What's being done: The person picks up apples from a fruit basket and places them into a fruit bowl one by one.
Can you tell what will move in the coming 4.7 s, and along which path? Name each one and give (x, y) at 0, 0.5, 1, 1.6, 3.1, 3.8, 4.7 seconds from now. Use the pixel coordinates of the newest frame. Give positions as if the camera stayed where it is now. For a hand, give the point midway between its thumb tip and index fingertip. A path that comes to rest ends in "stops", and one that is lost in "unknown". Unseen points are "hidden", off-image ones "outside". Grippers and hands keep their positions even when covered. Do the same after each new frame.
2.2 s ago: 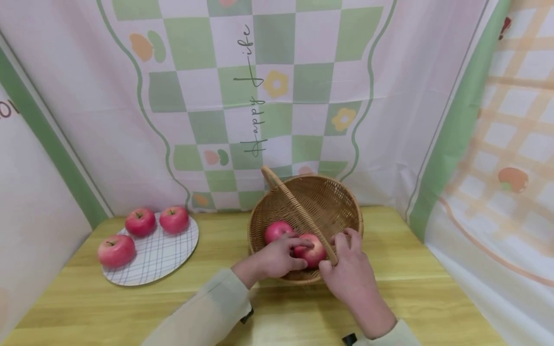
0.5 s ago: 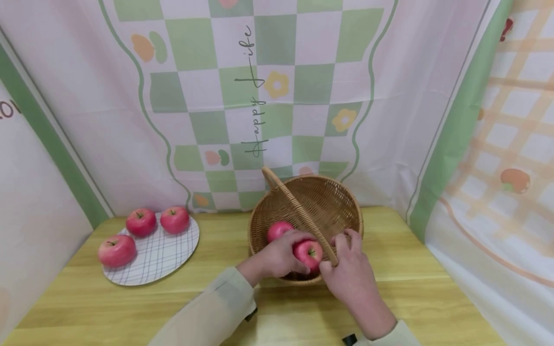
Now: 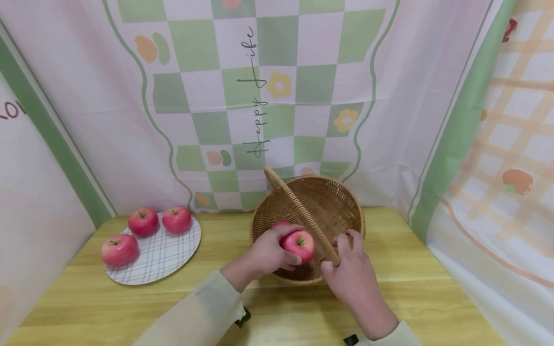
red apple: (298, 248) (273, 246) (218, 251) (165, 256) (144, 262) stops
red apple: (283, 231) (283, 231) (283, 231) (283, 231) (283, 231) (283, 231) (292, 246)
left hand: (315, 244) (287, 241) (231, 245) (177, 250) (160, 243) (259, 232) (304, 239)

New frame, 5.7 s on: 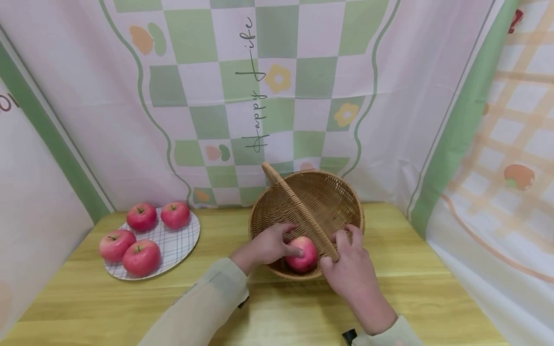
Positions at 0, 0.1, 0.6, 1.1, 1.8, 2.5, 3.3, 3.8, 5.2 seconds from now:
red apple: (301, 254) (301, 253) (303, 257) (302, 259) (299, 249) (282, 238) (200, 233) (187, 235) hidden
left hand: (314, 241) (315, 246) (321, 250) (322, 256) (319, 244) (298, 233) (215, 225) (199, 226) unknown

